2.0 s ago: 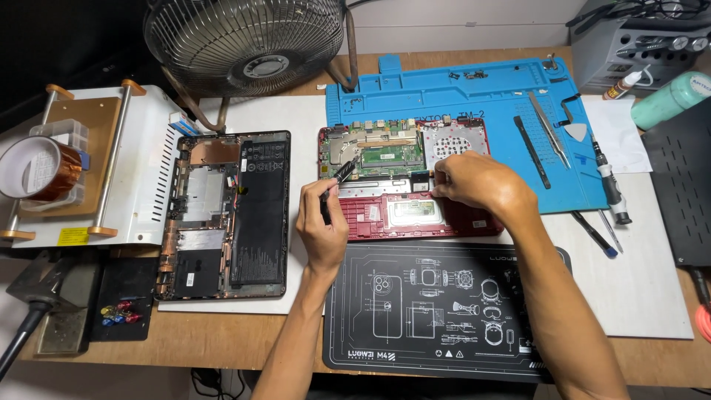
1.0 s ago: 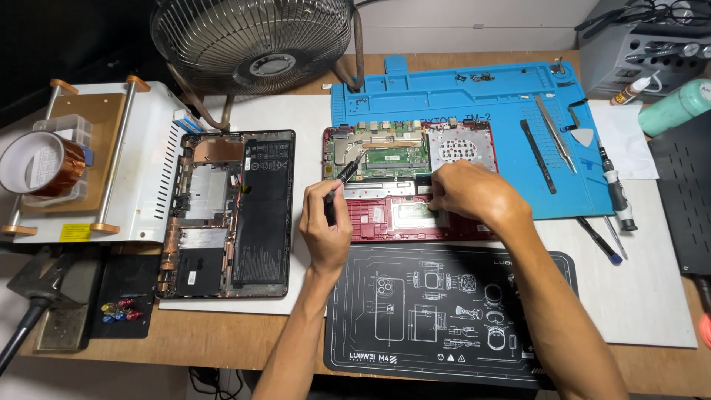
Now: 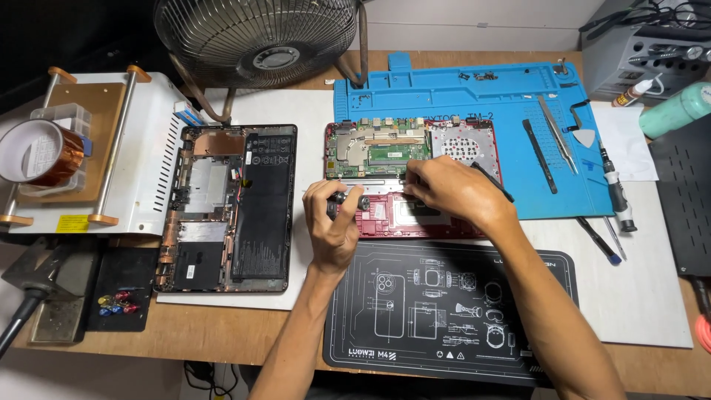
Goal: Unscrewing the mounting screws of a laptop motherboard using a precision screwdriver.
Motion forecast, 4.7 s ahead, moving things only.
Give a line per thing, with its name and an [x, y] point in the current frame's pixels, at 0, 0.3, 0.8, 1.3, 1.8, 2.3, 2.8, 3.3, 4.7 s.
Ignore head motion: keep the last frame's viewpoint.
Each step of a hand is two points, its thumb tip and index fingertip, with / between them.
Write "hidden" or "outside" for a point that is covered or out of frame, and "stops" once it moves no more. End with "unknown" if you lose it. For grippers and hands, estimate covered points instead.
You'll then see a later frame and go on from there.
black precision screwdriver: [342, 201] [341, 207] [345, 207] [353, 214] [363, 221] [364, 221] [364, 220] [364, 220] [328, 199]
black laptop speakers with red wire: [491, 181] [491, 181] [491, 181] [491, 181] [491, 181] [491, 181] [480, 175] [479, 175] [464, 173]
left hand: [350, 194]/[360, 188] [345, 197]/[362, 185] [350, 192]/[360, 182] [366, 190]/[365, 189] [383, 195]/[365, 218] [384, 197]/[367, 217] [381, 196]/[373, 207] [376, 195]/[375, 200] [326, 179]/[328, 178]
right hand: [415, 196]/[409, 185] [413, 198]/[405, 182] [413, 194]/[405, 178] [412, 195]/[404, 176] [410, 194]/[404, 173] [408, 194]/[402, 178] [400, 198]/[391, 183] [391, 200]/[379, 182] [373, 202]/[372, 201]

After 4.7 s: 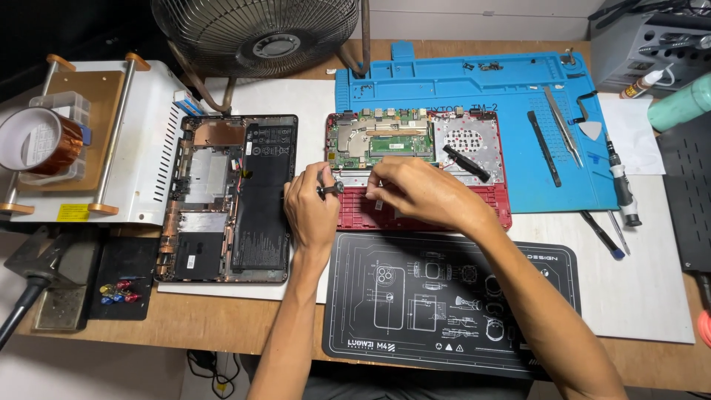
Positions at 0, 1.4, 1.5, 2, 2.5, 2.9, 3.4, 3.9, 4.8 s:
black precision screwdriver: [329, 190] [332, 189] [331, 189] [332, 189] [332, 190] [330, 191] [336, 201] [349, 211] [372, 224]
black laptop speakers with red wire: [467, 163] [467, 162] [467, 162] [469, 163] [468, 163] [468, 162] [449, 177] [425, 195] [394, 199]
left hand: [327, 169]/[329, 168] [336, 178]/[327, 179] [336, 177]/[328, 178] [337, 178]/[328, 178] [336, 178]/[328, 176] [335, 175]/[328, 173] [347, 174]/[332, 166] [362, 183]/[360, 180] [390, 199]/[379, 182]
right hand: [374, 193]/[372, 192] [384, 182]/[378, 174] [385, 182]/[377, 174] [387, 181]/[376, 168] [388, 184]/[374, 167] [384, 186]/[387, 183] [405, 160]/[406, 168] [421, 148]/[420, 163] [406, 163]/[422, 181]

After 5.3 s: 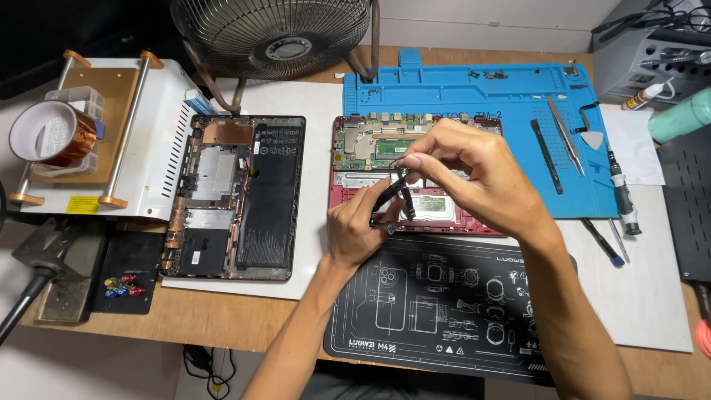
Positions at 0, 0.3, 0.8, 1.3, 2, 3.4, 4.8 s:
black precision screwdriver: [380, 226] [378, 225] [360, 211] [348, 205] [364, 223] [361, 226] [372, 235]
black laptop speakers with red wire: [397, 196] [390, 195] [428, 204] [552, 175] [380, 182] [362, 179] [564, 153]
left hand: [400, 201]/[389, 181] [399, 201]/[388, 179] [354, 193]/[358, 196] [344, 188]/[350, 203] [381, 194]/[373, 222] [368, 194]/[365, 221] [386, 211]/[384, 216]
right hand: [407, 160]/[405, 169] [405, 170]/[386, 154] [434, 182]/[434, 200] [524, 125]/[515, 155] [387, 154]/[383, 165] [373, 172]/[353, 128] [550, 90]/[539, 84]

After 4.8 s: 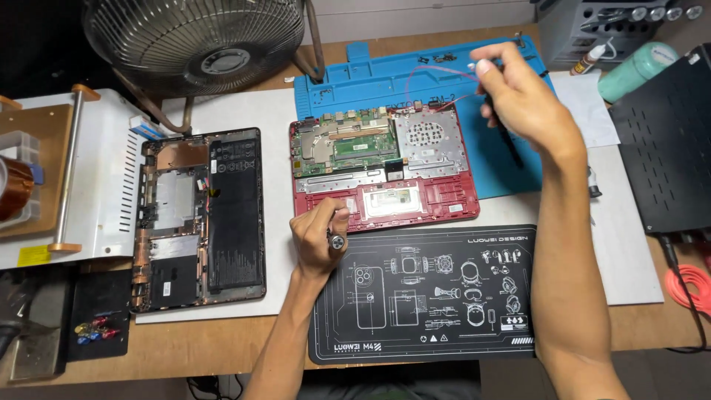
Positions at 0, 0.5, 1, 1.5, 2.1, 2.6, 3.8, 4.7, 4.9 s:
black precision screwdriver: [334, 239] [340, 239] [339, 236] [336, 229] [329, 214] [393, 151] [431, 92] [419, 101] [418, 102]
black laptop speakers with red wire: [502, 128] [586, 86] [579, 98] [577, 104] stops
left hand: [342, 213]/[345, 218] [351, 210]/[347, 225] [348, 207]/[343, 223] [339, 194]/[336, 210] [347, 198]/[327, 185] [337, 189]/[328, 187] [326, 151]/[323, 149] [290, 121]/[296, 114] [283, 122]/[292, 113]
right hand: [483, 66]/[473, 61] [579, 92]/[588, 54] [596, 112]/[587, 74] [431, 144]/[433, 132] [340, 223]/[336, 207] [410, 150]/[412, 142] [425, 96]/[433, 96] [422, 104]/[418, 101] [421, 104]/[418, 101]

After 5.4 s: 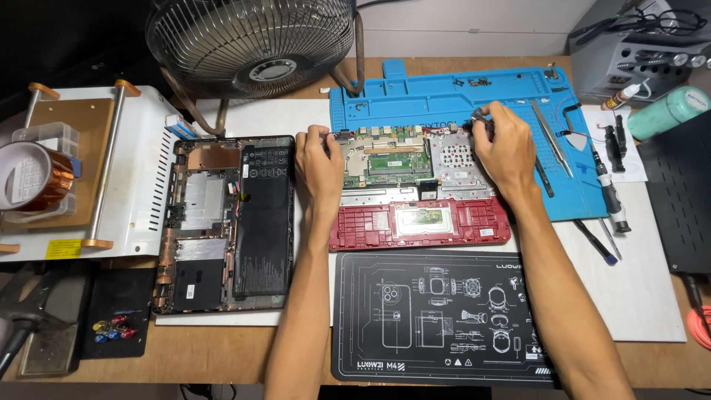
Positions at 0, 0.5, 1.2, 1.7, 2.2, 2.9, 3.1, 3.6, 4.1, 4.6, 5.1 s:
black precision screwdriver: [481, 119] [495, 127] [503, 127] [506, 116] [486, 120] [455, 108] [392, 109] [361, 116] [367, 115] [353, 124] [351, 127]
red laptop chassis with motherboard: [416, 188] [415, 188] [429, 189] stops
left hand: [328, 137]/[327, 134] [330, 138]/[326, 144] [344, 139]/[337, 142] [347, 139]/[341, 147] [344, 139]/[341, 145] [343, 139]/[338, 144] [340, 138]/[337, 145] [333, 138]/[338, 143] [324, 139]/[332, 137] [316, 152]/[328, 135] [318, 150]/[332, 136]
right hand: [481, 121]/[480, 120] [485, 122]/[500, 142] [498, 127]/[510, 146] [503, 113]/[509, 117] [481, 123]/[484, 121] [459, 110]/[451, 116] [399, 120]/[384, 117] [354, 125]/[351, 112] [359, 127]/[376, 92] [349, 132]/[365, 105] [348, 137]/[360, 110]

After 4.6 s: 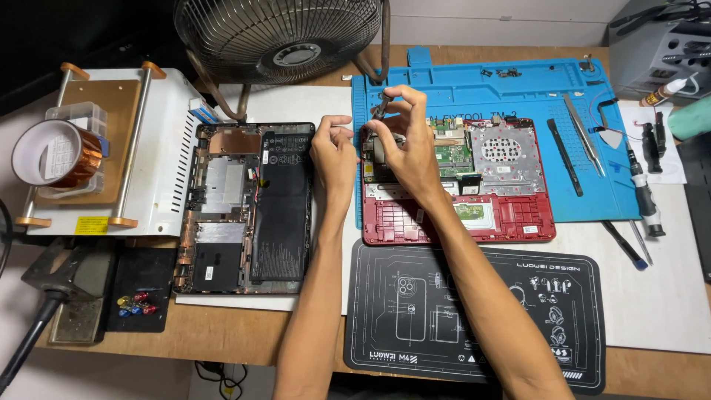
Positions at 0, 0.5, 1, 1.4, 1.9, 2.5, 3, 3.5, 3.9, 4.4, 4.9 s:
black precision screwdriver: [378, 112] [375, 115] [371, 118] [367, 113] [364, 115] [362, 119] [363, 114] stops
left hand: [336, 140]/[350, 123] [339, 138]/[354, 124] [356, 135]/[371, 122] [372, 120]/[377, 116] [373, 120]/[377, 110] [378, 123]/[358, 117] [372, 119]/[369, 106] [368, 122]/[367, 107] [366, 127]/[370, 102] [375, 119]/[372, 108] [377, 119]/[365, 111]
right hand: [372, 120]/[391, 92] [372, 125]/[385, 97] [363, 130]/[377, 103] [391, 114]/[366, 91] [389, 117]/[362, 95] [388, 119]/[353, 101] [389, 116]/[364, 95] [387, 117]/[367, 91] stops

